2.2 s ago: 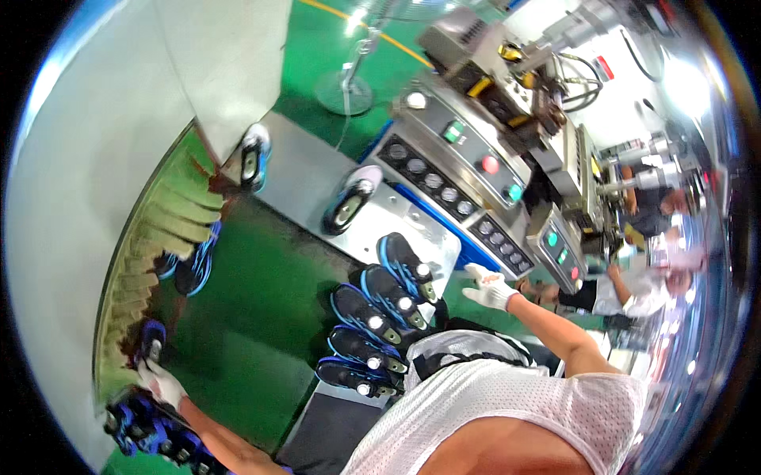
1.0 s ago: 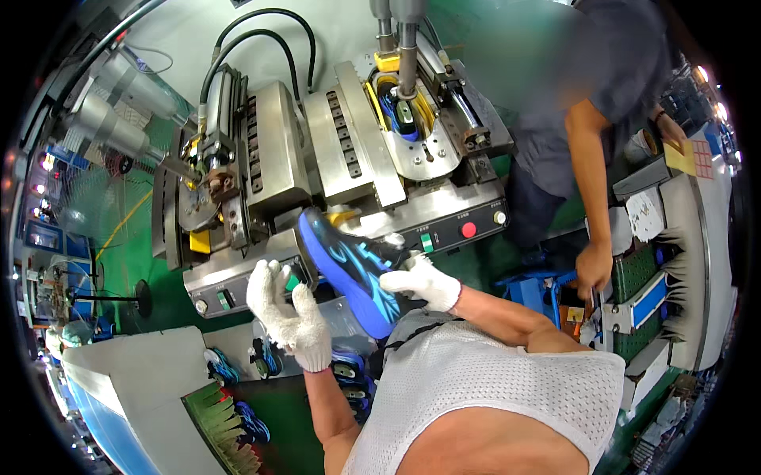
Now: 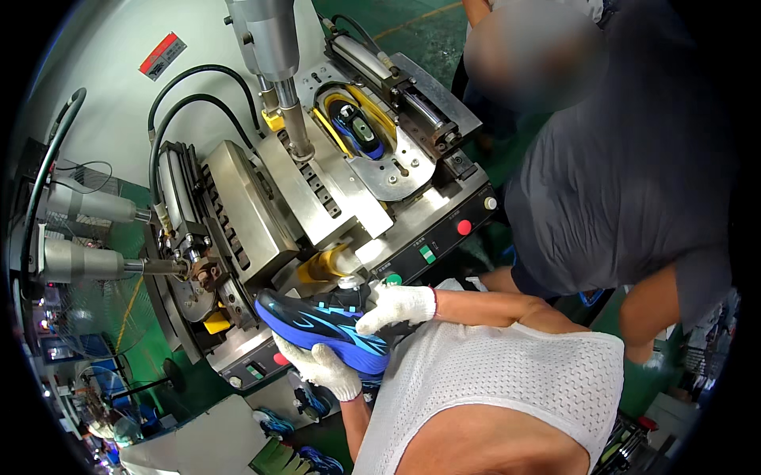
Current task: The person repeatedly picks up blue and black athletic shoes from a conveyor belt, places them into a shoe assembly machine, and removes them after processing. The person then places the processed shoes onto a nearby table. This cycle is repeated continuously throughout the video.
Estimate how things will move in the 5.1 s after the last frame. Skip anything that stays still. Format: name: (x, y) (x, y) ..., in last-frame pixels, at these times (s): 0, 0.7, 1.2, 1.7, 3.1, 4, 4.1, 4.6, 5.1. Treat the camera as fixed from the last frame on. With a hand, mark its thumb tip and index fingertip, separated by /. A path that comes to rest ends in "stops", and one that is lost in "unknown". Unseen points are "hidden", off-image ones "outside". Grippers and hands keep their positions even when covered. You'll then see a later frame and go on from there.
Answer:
black and blue athletic shoe: (327, 329) (322, 308) (321, 311) (321, 310) (488, 212) (363, 119) (364, 130) (357, 133) (357, 133)
black and blue athletic shoe: (356, 127) (356, 127) (356, 127) (356, 127) (347, 135) (392, 356) (392, 371) (387, 355) (388, 356)
left hand: (318, 350)/(277, 324) (319, 329)/(275, 303) unknown
right hand: (356, 331)/(337, 310) (361, 318)/(342, 295) (361, 320)/(344, 297) (360, 317)/(345, 298) (498, 248)/(492, 228) (359, 125)/(374, 111) (355, 130)/(371, 118) (373, 142)/(366, 105) (420, 309)/(386, 294)

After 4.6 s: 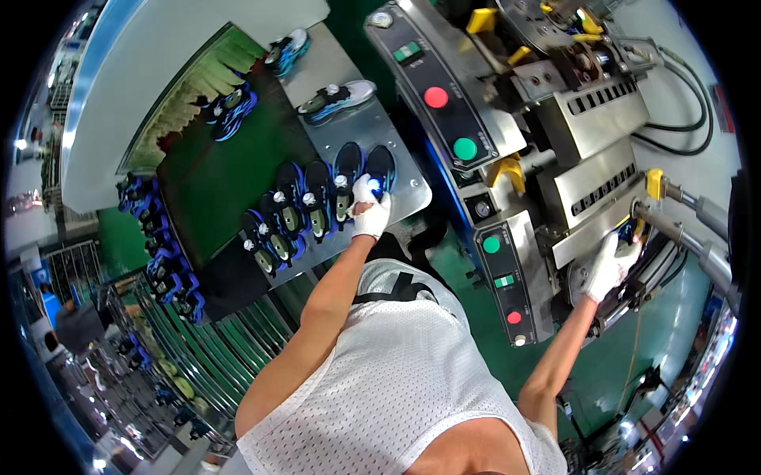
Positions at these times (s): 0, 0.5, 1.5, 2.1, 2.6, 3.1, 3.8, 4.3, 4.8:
black and blue athletic shoe: (377, 178) (385, 183) (436, 265) (422, 459) (425, 466) stops
black and blue athletic shoe: (347, 180) (360, 178) (423, 230) (482, 440) (478, 446) stops
black and blue athletic shoe: (234, 115) (234, 115) (234, 115) (234, 115) (234, 115) (234, 115) (247, 110) (328, 106) (524, 169)
left hand: (386, 195)/(367, 176) (363, 207)/(344, 184) (405, 246)/(423, 207) (473, 434)/(493, 436) (442, 401)/(452, 399) (270, 146)/(263, 139) (241, 113)/(238, 111) (332, 121)/(335, 108) (565, 90)/(562, 70)
right hand: (614, 233)/(635, 236) (440, 228)/(467, 196) (429, 282)/(435, 290) (417, 455)/(406, 466) (453, 460)/(454, 468) (443, 299)/(457, 289) (397, 229)/(415, 224) (315, 140)/(336, 116) (496, 175)/(483, 172)

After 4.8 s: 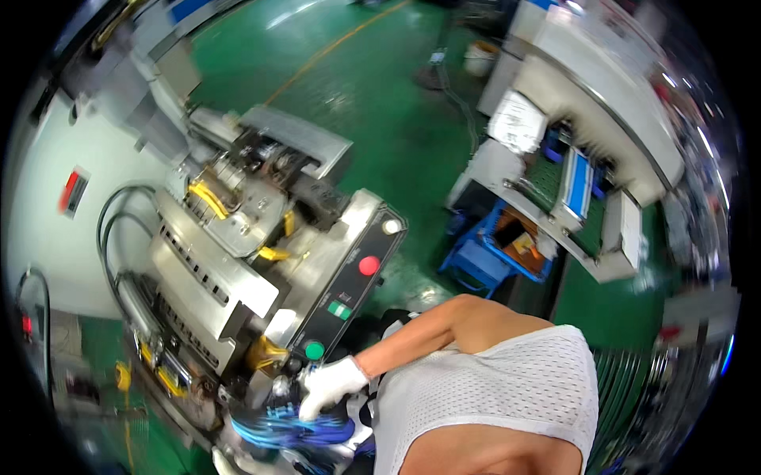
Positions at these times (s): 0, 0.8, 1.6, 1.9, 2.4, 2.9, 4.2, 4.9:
black and blue athletic shoe: (291, 427) (305, 422) (311, 403) (318, 377) (326, 371) (211, 410) (171, 345) hidden
black and blue athletic shoe: (185, 342) (185, 342) (185, 342) (185, 342) (195, 344) (224, 454) (416, 467) (360, 426)
left hand: (227, 439)/(213, 430) (296, 431)/(276, 435) (275, 419)/(258, 422) (211, 391)/(192, 391) (185, 338)/(174, 343) (234, 461)/(220, 467) (424, 461)/(425, 469) (355, 409)/(358, 414)
right hand: (308, 415)/(312, 404) (344, 372)/(325, 369) (347, 366)/(331, 358) (363, 361)/(351, 351) (378, 366)/(382, 364) (220, 387)/(217, 381) (316, 351)/(273, 356) (369, 416)/(355, 402)

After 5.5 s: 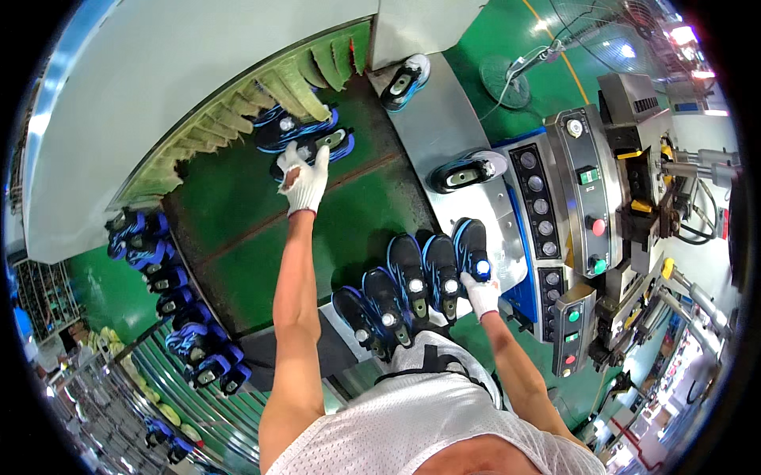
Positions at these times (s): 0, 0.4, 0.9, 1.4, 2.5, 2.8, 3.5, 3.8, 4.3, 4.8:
black and blue athletic shoe: hidden hidden (654, 310) (633, 276) (515, 298) (487, 262) (485, 249) (494, 243) (500, 297) (514, 419)
black and blue athletic shoe: (473, 253) (463, 250) (463, 250) (463, 250) (463, 250) (463, 250) (463, 250) (466, 246) (498, 278) (545, 407)
black and blue athletic shoe: (315, 152) (337, 165) (615, 281) (609, 366) (618, 270) (618, 284) hidden hidden hidden hidden
left hand: (326, 149)/(292, 143) (320, 163)/(311, 157) (568, 304)/(585, 300) (627, 280)/(634, 256) (509, 310)/(509, 278) (486, 276)/(472, 250) (463, 272)/(444, 251) (477, 267)/(458, 244) (471, 296)/(450, 274) (518, 389)/(533, 371)
right hand: (462, 276)/(479, 261) (455, 281)/(482, 255) (545, 289)/(563, 270) (574, 364)/(567, 365) (619, 261)/(617, 265) (618, 275)/(616, 281) (524, 288)/(550, 265) (476, 264)/(499, 244) (488, 307)/(480, 309) (498, 416)/(488, 413)

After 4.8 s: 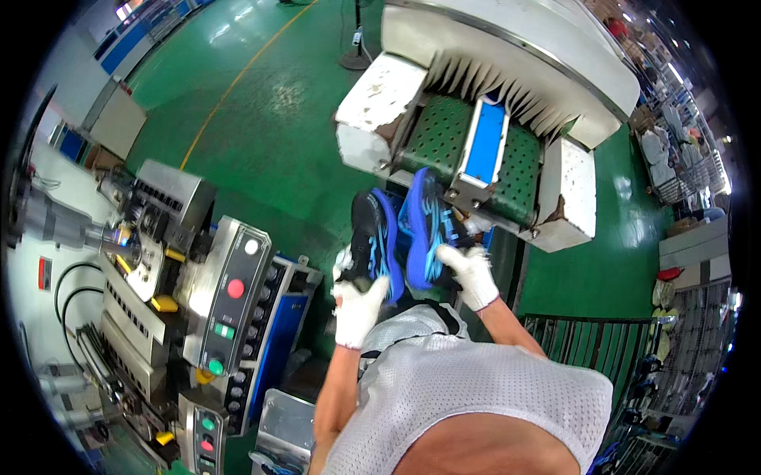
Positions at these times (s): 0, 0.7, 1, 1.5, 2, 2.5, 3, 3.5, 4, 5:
black and blue athletic shoe: hidden hidden hidden hidden hidden hidden (134, 393) (148, 367) (146, 425) (324, 412)
black and blue athletic shoe: (375, 243) (481, 117) stops
black and blue athletic shoe: outside outside outside outside outside outside (222, 426) (206, 361) (174, 388) (136, 322)
left hand: (386, 280)/(353, 258) (463, 171)/(451, 159) (332, 372)/(331, 371) outside (360, 469)/(361, 474) (327, 452)/(316, 455) (207, 441)/(194, 443) (169, 366)/(155, 378) (166, 422)/(157, 435) (330, 384)/(333, 398)
right hand: (440, 250)/(446, 240) (521, 122)/(535, 108) (385, 264)/(369, 252) (361, 272)/(347, 263) (337, 316)/(321, 315) (335, 438)/(319, 438) (267, 393)/(263, 385) (274, 347)/(274, 343) (206, 367)/(208, 360) (131, 338)/(134, 332)

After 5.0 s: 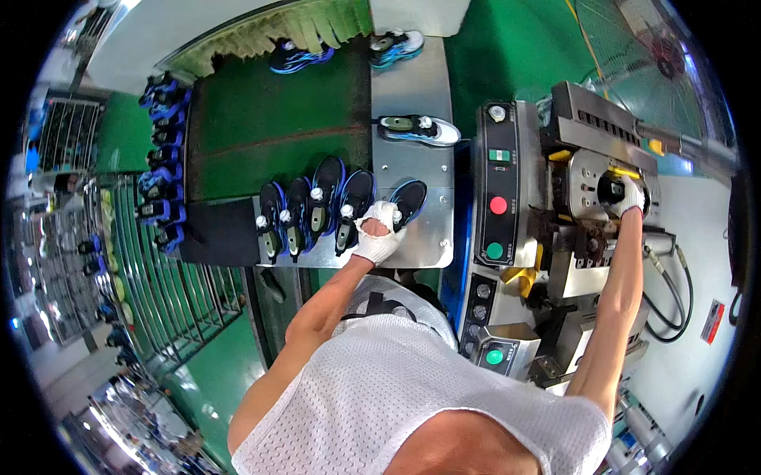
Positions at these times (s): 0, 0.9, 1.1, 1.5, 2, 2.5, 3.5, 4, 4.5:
black and blue athletic shoe: (401, 210) (388, 199) stops
black and blue athletic shoe: hidden hidden hidden hidden (587, 357) (587, 357) (584, 338) (495, 307) (448, 286)
black and blue athletic shoe: (301, 57) (301, 57) (303, 52) (316, 75) (473, 230) (510, 394) (512, 400) (568, 319) (582, 349)
left hand: (403, 228)/(394, 211) (307, 71)/(288, 57) (315, 53)/(303, 43) (308, 70)/(307, 64) (434, 268)/(455, 268) (535, 336)/(561, 329) (585, 326)/(585, 316) (450, 291)/(468, 266) (425, 290)/(432, 261)
right hand: (623, 170)/(620, 172) (403, 248)/(435, 237) (392, 246)/(422, 239) (360, 226)/(399, 224) (419, 245)/(450, 239) (477, 388)/(479, 378) (482, 399)/(483, 396) (571, 312)/(565, 324) (554, 336)/(573, 347)

